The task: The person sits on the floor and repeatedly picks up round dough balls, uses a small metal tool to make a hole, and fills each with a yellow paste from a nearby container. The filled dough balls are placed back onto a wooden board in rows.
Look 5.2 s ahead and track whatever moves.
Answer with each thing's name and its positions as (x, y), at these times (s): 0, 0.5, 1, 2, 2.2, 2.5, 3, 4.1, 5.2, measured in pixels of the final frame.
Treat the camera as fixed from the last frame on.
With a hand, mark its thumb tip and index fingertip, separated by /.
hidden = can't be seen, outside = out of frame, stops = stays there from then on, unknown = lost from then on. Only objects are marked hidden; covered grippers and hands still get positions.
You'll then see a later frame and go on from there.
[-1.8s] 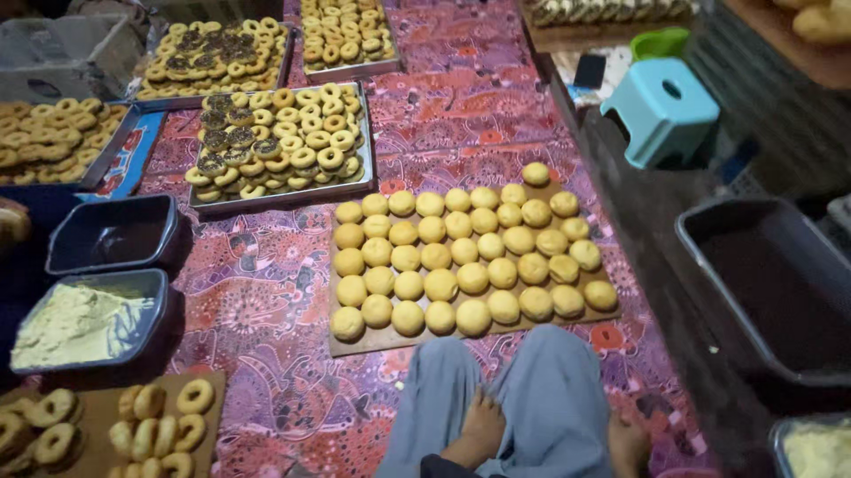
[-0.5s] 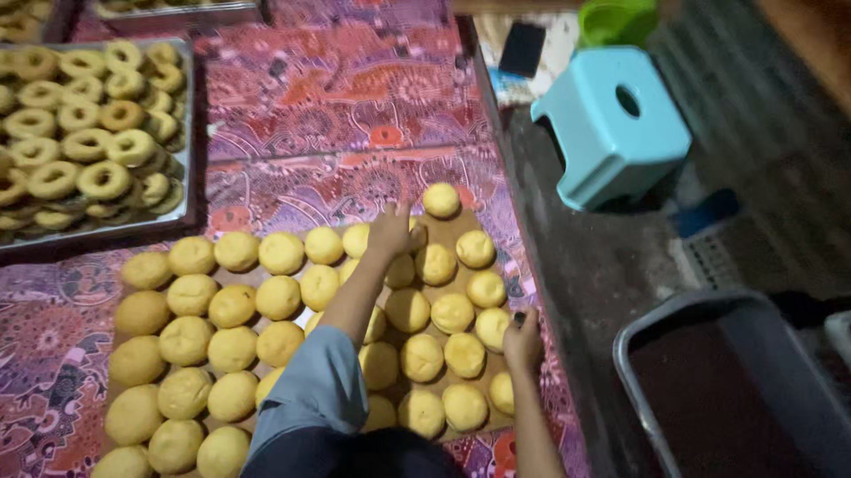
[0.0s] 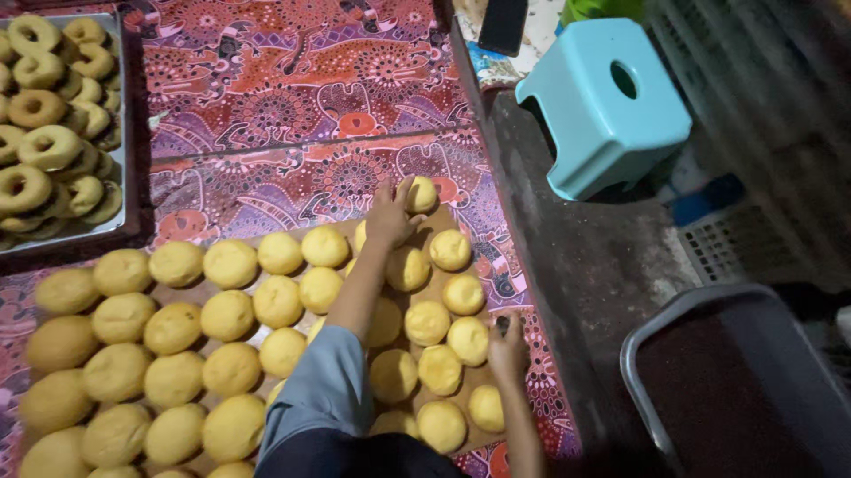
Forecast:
small metal tool: (503, 324) (489, 334) (525, 425) outside outside outside outside hidden hidden
round golden dough ball: (487, 408) (487, 408) (485, 416) outside outside outside outside outside outside
round golden dough ball: (419, 194) (416, 221) (404, 218) stops
left hand: (423, 219)/(411, 179) (407, 234)/(408, 214) (492, 412)/(466, 387) outside outside outside outside outside outside
right hand: (491, 323)/(499, 316) (480, 329)/(488, 324) (529, 434)/(534, 421) outside outside outside outside outside outside

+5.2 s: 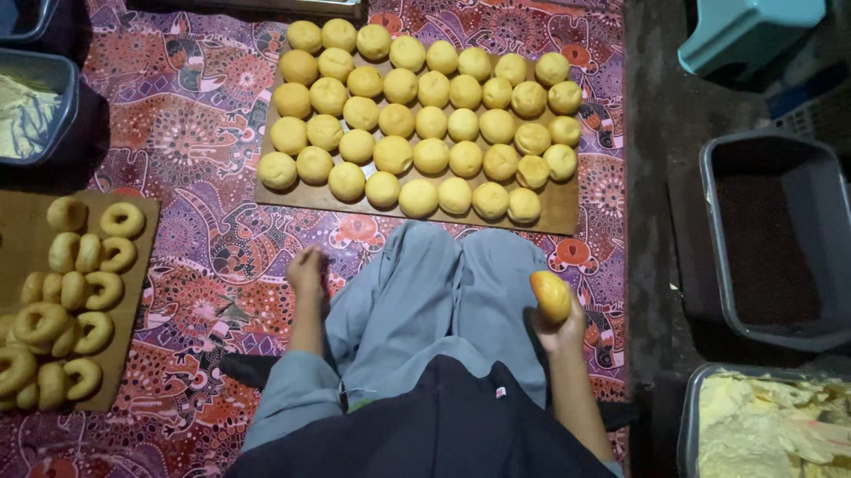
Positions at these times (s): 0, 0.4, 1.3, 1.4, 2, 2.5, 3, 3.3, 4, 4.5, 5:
small metal tool: hidden hidden hidden hidden hidden (589, 362) (534, 290) (518, 282) (564, 261) (600, 274) (578, 280)
round golden dough ball: (551, 296) (539, 316) (537, 350) (541, 361) (551, 404) (564, 339) (502, 281) (488, 285) (536, 265) (566, 212) (557, 209)
round golden dough ball: (558, 162) (558, 162) (558, 162) (558, 162) (558, 162) (558, 162) (558, 162) (558, 162) (558, 162) (558, 162) (586, 170)
left hand: (323, 247)/(322, 243) (371, 215)/(377, 211) (520, 242)/(524, 245) (533, 259)/(535, 264) (682, 337)/(694, 339) (565, 324)/(572, 324) (497, 261)/(500, 259) (484, 262)/(490, 261) (537, 284)/(541, 248) (561, 229)/(573, 217) (591, 184)/(590, 140)
right hand: (571, 288)/(557, 284) (557, 315)/(547, 309) (558, 345)/(543, 345) (564, 357)/(549, 357) (569, 402)/(554, 393) (587, 345)/(580, 342) (531, 271)/(528, 280) (508, 266)/(506, 272) (561, 248)/(560, 249) (623, 275)/(616, 276) (601, 276)/(590, 284)

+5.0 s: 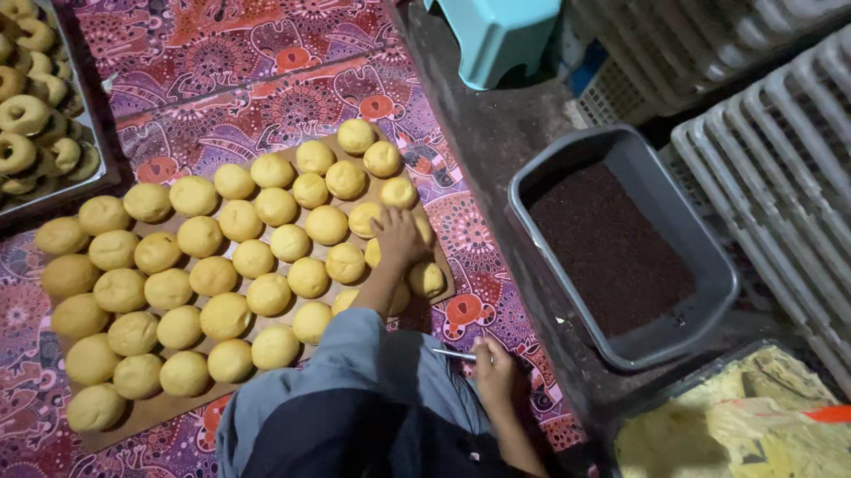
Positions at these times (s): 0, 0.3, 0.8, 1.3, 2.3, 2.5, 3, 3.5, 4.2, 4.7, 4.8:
small metal tool: (459, 355) (460, 349) (357, 392) (336, 431) (351, 397) (351, 391) (358, 374) (405, 325) (438, 334) (459, 340) (451, 329)
round golden dough ball: (416, 232) (400, 274) (295, 403) (280, 451) (309, 443) (311, 427) (326, 402) (371, 348) (408, 268) (398, 263) (398, 263)
round golden dough ball: (398, 194) (398, 194) (398, 194) (398, 194) (398, 194) (398, 194) (398, 194) (398, 194) (398, 194) (395, 204) (402, 219)
left hand: (431, 238)/(404, 204) (402, 269)/(384, 256) (277, 397)/(282, 357) (291, 434)/(284, 392) (314, 402)/(318, 379) (307, 391)/(311, 373) (305, 372)/(314, 361) (395, 346)/(382, 319) (411, 290)/(427, 259) (406, 211)/(381, 200) (402, 221)/(385, 204)
right hand: (477, 340)/(472, 352) (480, 336)/(473, 348) (368, 386)/(371, 385) (335, 415)/(339, 412) (327, 394)/(328, 398) (330, 380)/(337, 383) (341, 361)/(344, 362) (398, 323)/(398, 324) (494, 324)/(494, 336) (475, 326)/(474, 331) (468, 322)/(465, 327)

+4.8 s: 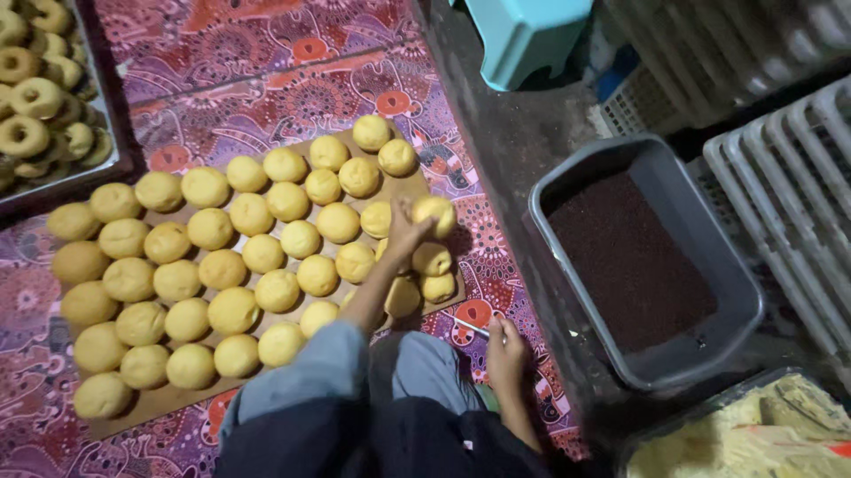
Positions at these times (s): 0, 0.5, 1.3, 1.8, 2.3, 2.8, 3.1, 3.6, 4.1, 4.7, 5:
small metal tool: (476, 329) (393, 370) (374, 449) (387, 434) (384, 423) (387, 419) (403, 405) (455, 332) (410, 375) (416, 369) (419, 367)
round golden dough ball: (432, 216) (333, 373) (343, 443) (352, 441) (351, 425) (356, 429) (372, 416) (413, 325) (426, 234) stops
round golden dough ball: (398, 157) (398, 157) (398, 157) (398, 157) (398, 157) (398, 157) (398, 157) (398, 157) (398, 157) (402, 163) (420, 172)
left hand: (434, 218)/(417, 200) (306, 351)/(319, 331) (330, 406)/(340, 387) (341, 400)/(347, 384) (335, 395)/(342, 381) (345, 392)/(352, 378) (363, 379)/(370, 367) (418, 344)/(424, 300) (424, 255)/(438, 223) (403, 165)/(379, 149) (429, 180)/(407, 165)
right hand: (494, 324)/(490, 328) (407, 356)/(404, 361) (369, 426)/(371, 423) (369, 417)/(367, 414) (375, 408)/(376, 410) (370, 406)/(372, 408) (384, 392)/(384, 395) (471, 319)/(468, 321) (428, 364)/(429, 369) (433, 359)/(434, 361) (434, 354)/(434, 356)

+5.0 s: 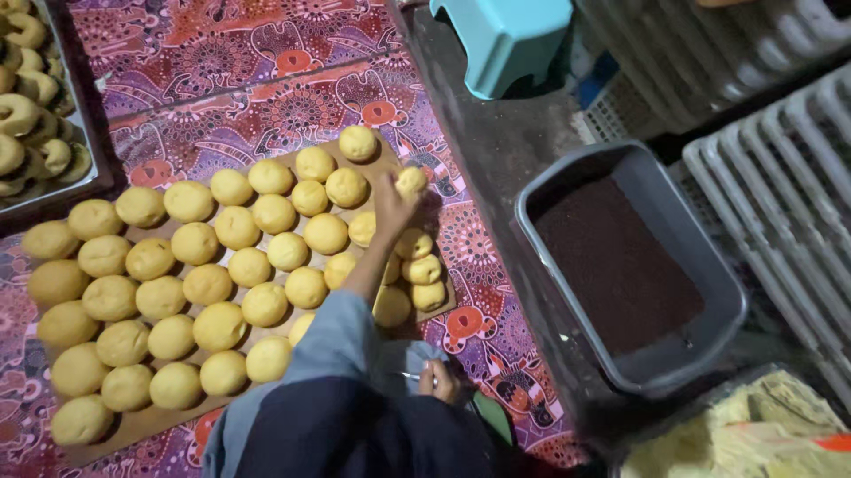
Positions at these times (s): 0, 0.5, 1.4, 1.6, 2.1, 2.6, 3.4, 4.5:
small metal tool: (414, 377) (397, 328) (382, 384) (382, 374) (414, 323) (445, 293) (398, 333) (358, 415)
round golden dough ball: (410, 183) (349, 322) (344, 398) (346, 396) (386, 337) (404, 220) stops
round golden dough ball: (356, 143) (356, 143) (356, 143) (356, 143) (356, 143) (356, 143) (380, 149) (313, 444)
left hand: (419, 191)/(396, 177) (327, 299)/(336, 286) (341, 366)/(342, 350) (342, 365)/(343, 352) (369, 308)/(382, 300) (406, 243)/(417, 201) (388, 154)/(369, 142) (319, 417)/(326, 389)
right hand: (428, 364)/(428, 366) (408, 328)/(412, 329) (367, 375)/(373, 380) (364, 364)/(368, 369) (402, 309)/(404, 313) (465, 286)/(461, 288) (412, 320)/(412, 324) (353, 397)/(354, 398)

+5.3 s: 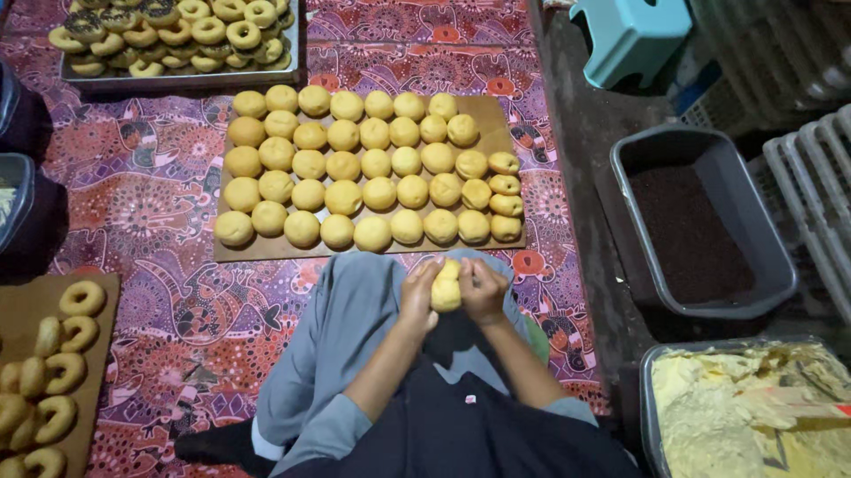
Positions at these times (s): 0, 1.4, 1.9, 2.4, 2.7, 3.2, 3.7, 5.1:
small metal tool: (473, 279) (498, 303) (492, 310) (493, 273) (457, 288) (462, 301) (461, 299) (545, 290)
round golden dough ball: (447, 285) (501, 154) (495, 144) stops
round golden dough ball: (473, 227) (473, 227) (481, 231) (442, 249) (417, 270) (426, 300) (429, 304) (481, 235)
left hand: (439, 263)/(445, 259) (492, 166)/(510, 145) (487, 235)/(464, 218) (436, 239)/(438, 228) (401, 252)/(411, 244) (430, 282)/(436, 272) (422, 281)/(427, 276) (473, 245)/(488, 224)
right hand: (465, 261)/(466, 270) (492, 291)/(491, 298) (513, 301)/(504, 311) (500, 274)/(499, 276) (469, 284)/(470, 290) (459, 283)/(458, 296) (448, 283)/(448, 292) (564, 281)/(560, 287)

